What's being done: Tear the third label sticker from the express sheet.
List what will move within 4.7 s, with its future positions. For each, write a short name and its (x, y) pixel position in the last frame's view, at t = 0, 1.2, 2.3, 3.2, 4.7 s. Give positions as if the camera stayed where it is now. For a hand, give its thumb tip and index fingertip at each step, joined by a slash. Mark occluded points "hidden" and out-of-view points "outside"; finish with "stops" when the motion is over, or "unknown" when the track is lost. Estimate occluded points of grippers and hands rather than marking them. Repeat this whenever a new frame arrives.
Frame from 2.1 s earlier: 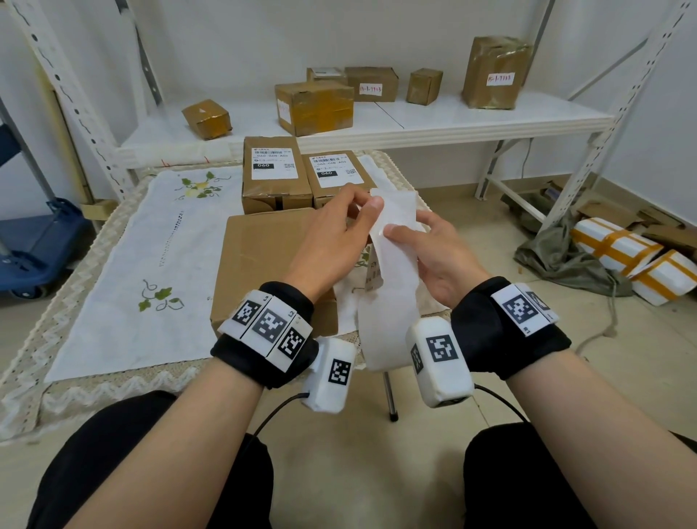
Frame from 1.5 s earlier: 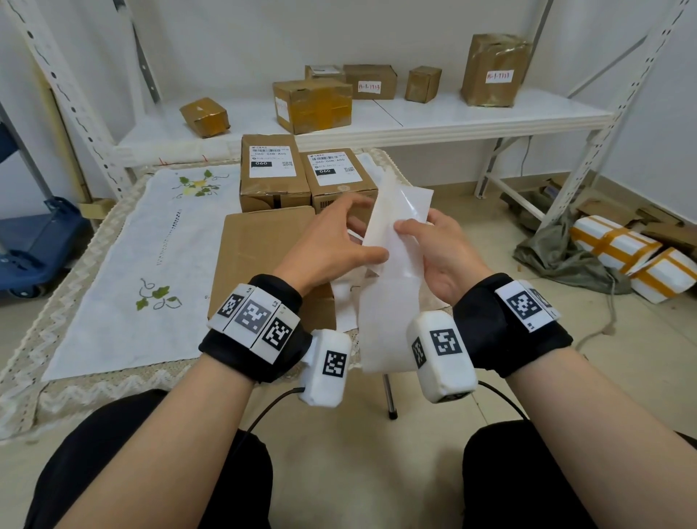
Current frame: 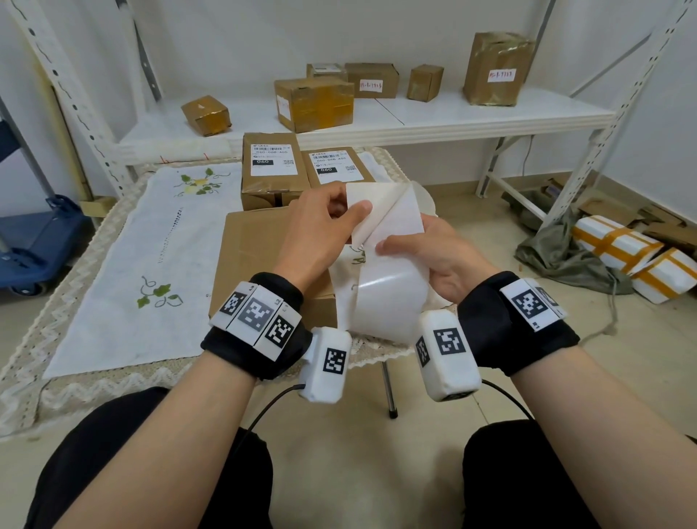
white shipping label: (377, 201) (370, 193) (379, 196) (379, 193) (376, 177)
white backing paper strip: (391, 267) (397, 261) (402, 272) (406, 273) (396, 276)
left hand: (367, 199)/(369, 200) (350, 184)/(356, 177) (349, 191)/(359, 179) (362, 185)/(365, 179) (365, 206)/(363, 212)
right hand: (376, 250)/(375, 226) (381, 230)/(380, 226) (385, 229)/(382, 227) (388, 229)/(384, 225) (382, 234)/(375, 228)

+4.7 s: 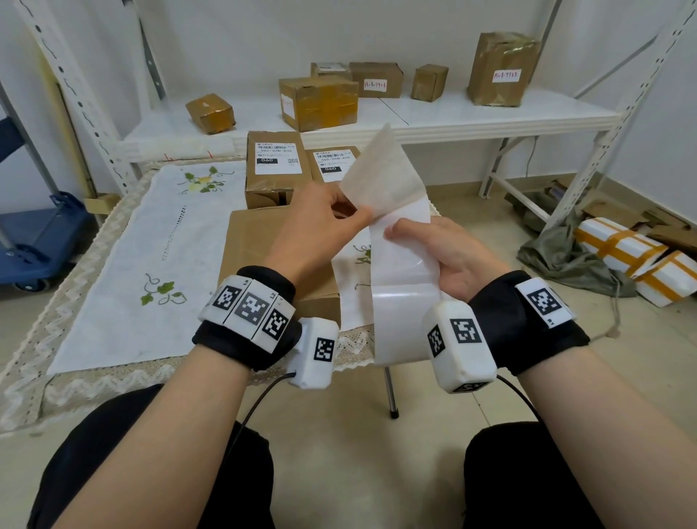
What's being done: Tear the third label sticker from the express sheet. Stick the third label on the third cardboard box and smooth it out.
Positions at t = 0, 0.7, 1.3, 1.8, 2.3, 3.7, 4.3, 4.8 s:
white shipping label: (381, 177) (316, 141) (325, 142) (320, 152) (326, 160) (278, 213) (271, 210) (270, 199)
white backing paper strip: (403, 276) (407, 272) (396, 254) (396, 255) (419, 221) stops
left hand: (370, 205)/(368, 211) (309, 171)/(321, 184) (312, 167)/(312, 174) (310, 170)/(299, 162) (307, 166)/(302, 161) (255, 222)/(248, 200) (248, 190)/(245, 178) (249, 194)/(236, 189)
right hand: (386, 234)/(379, 228) (396, 215)/(393, 210) (415, 202)/(412, 212) (431, 218)/(443, 215) (419, 182)/(414, 189) (308, 204)/(301, 190) (295, 197)/(288, 191) (298, 196)/(296, 199)

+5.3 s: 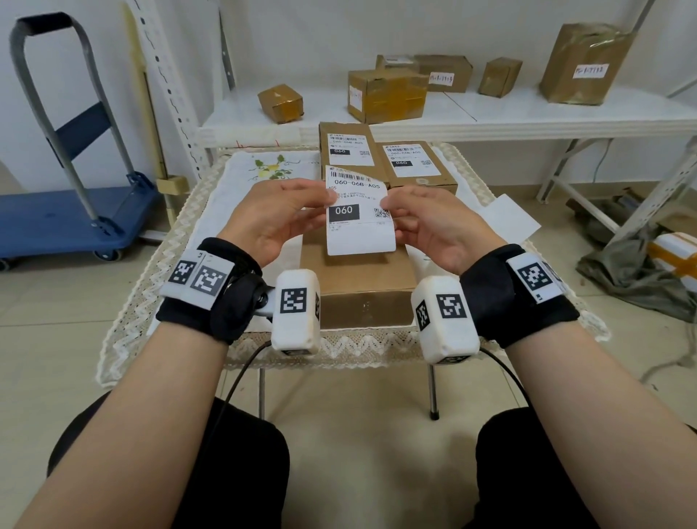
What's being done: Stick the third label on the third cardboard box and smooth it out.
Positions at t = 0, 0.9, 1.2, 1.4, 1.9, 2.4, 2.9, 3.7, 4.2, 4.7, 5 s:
white shipping label: (358, 210) (359, 215) (358, 208) (357, 213) (354, 221) (355, 224) (354, 228) (354, 233) (354, 236) (351, 237) (356, 219)
flat brown cardboard box: (357, 260) (357, 260) (357, 260) (357, 260) (357, 260) (357, 260) (357, 260) (357, 260) (357, 260) (355, 254) (358, 234)
left hand: (335, 196)/(330, 189) (340, 209)/(329, 195) (337, 204)/(324, 193) (333, 205)/(318, 194) (331, 211)/(311, 198) (328, 215)/(313, 202) (326, 221)/(314, 208) (328, 230)/(317, 213) (327, 233)/(317, 222) (337, 211)/(313, 233) (335, 192)/(319, 198)
right hand: (382, 204)/(380, 198) (374, 210)/(378, 204) (375, 213)/(378, 202) (378, 210)/(377, 202) (376, 213)/(383, 202) (376, 214)/(376, 208) (375, 219)/(379, 213) (377, 224)/(379, 219) (374, 232)/(379, 225) (369, 220)/(381, 228) (370, 208)/(392, 201)

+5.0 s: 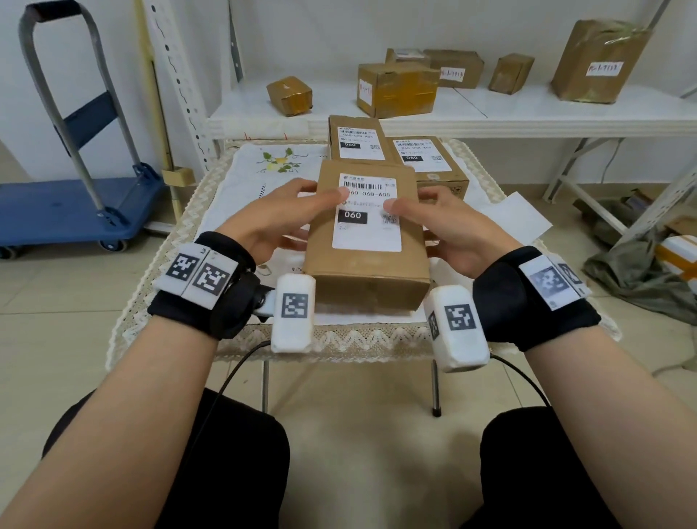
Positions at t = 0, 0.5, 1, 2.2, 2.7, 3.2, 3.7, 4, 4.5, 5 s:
white shipping label: (367, 213) (384, 208) (411, 218) (412, 200) (410, 207) (402, 206) (386, 190) (381, 213) (375, 212) (384, 213)
flat brown cardboard box: (367, 229) (388, 218) (415, 225) (407, 196) (405, 204) (398, 204) (391, 197) (388, 215) (389, 216) (400, 218)
left hand: (347, 185)/(330, 191) (354, 171)/(361, 197) (391, 169)/(380, 184) (395, 142)/(363, 135) (393, 151)/(364, 139) (380, 148)/(359, 145) (348, 106)/(307, 86) (434, 162)/(379, 75) (419, 147)/(351, 65) (432, 152)/(363, 66)
right hand: (382, 202)/(403, 196) (399, 189)/(420, 174) (383, 211)/(403, 138) (416, 120)/(458, 62) (431, 114)/(477, 59) (423, 129)/(469, 78) (415, 147)/(423, 148) (408, 145)/(425, 140) (415, 132)/(438, 118) (422, 129)/(454, 114)

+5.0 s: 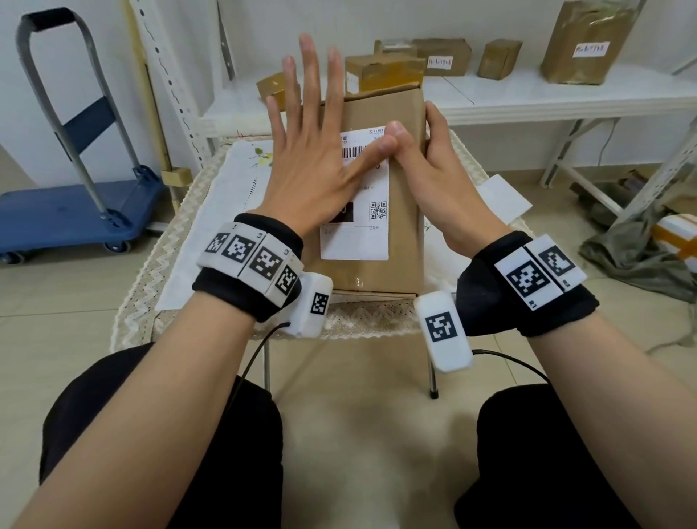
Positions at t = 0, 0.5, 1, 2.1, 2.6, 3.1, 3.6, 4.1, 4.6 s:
white shipping label: (360, 196) (368, 187) (378, 175) (394, 159) (397, 156) (395, 173) (376, 140) (394, 144) (398, 136)
flat brown cardboard box: (367, 196) (372, 187) (381, 179) (397, 166) (397, 162) (388, 176) (368, 145) (383, 144) (383, 136)
left hand: (397, 135)/(333, 58) (414, 150)/(352, 66) (418, 174)/(365, 88) (413, 187)/(372, 111) (366, 153)/(367, 166) (367, 139)/(373, 169) (339, 119)/(344, 150) (358, 124)/(338, 153) (360, 121)/(337, 147)
right hand: (385, 113)/(425, 100) (405, 112)/(426, 101) (409, 101)/(439, 100) (443, 110)/(466, 121) (456, 118)/(450, 122) (392, 145)/(445, 91) (374, 177)/(412, 120) (372, 165)/(415, 109) (377, 153)/(421, 99)

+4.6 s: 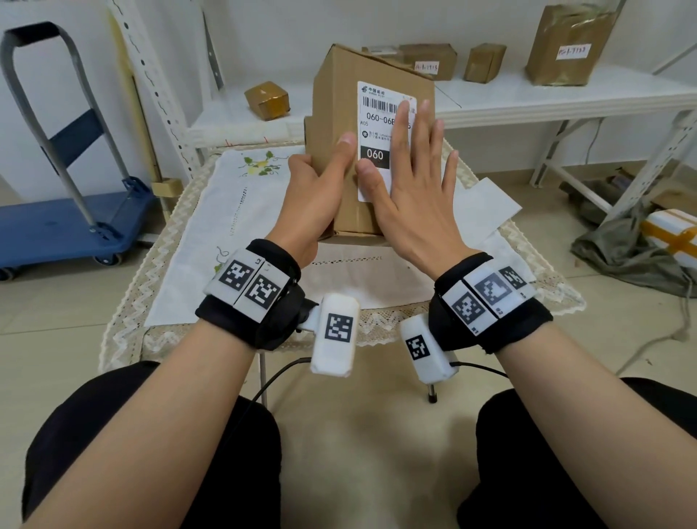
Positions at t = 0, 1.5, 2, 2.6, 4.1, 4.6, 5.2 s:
white shipping label: (384, 144) (376, 131) (376, 136) (378, 153) (328, 193) (327, 194) (365, 163)
flat brown cardboard box: (370, 144) (363, 134) (364, 137) (385, 161) (342, 184) (338, 187) (360, 164)
left hand: (346, 131)/(325, 156) (351, 125)/(331, 155) (356, 131)/(339, 155) (364, 129)/(310, 107) (317, 66)/(245, 27) (299, 68)/(223, 38) (317, 103)/(277, 122)
right hand: (364, 161)/(406, 107) (351, 171)/(385, 109) (350, 165)/(394, 105) (396, 143)/(412, 146) (347, 175)/(373, 138) (351, 170)/(376, 137) (344, 181)/(380, 108)

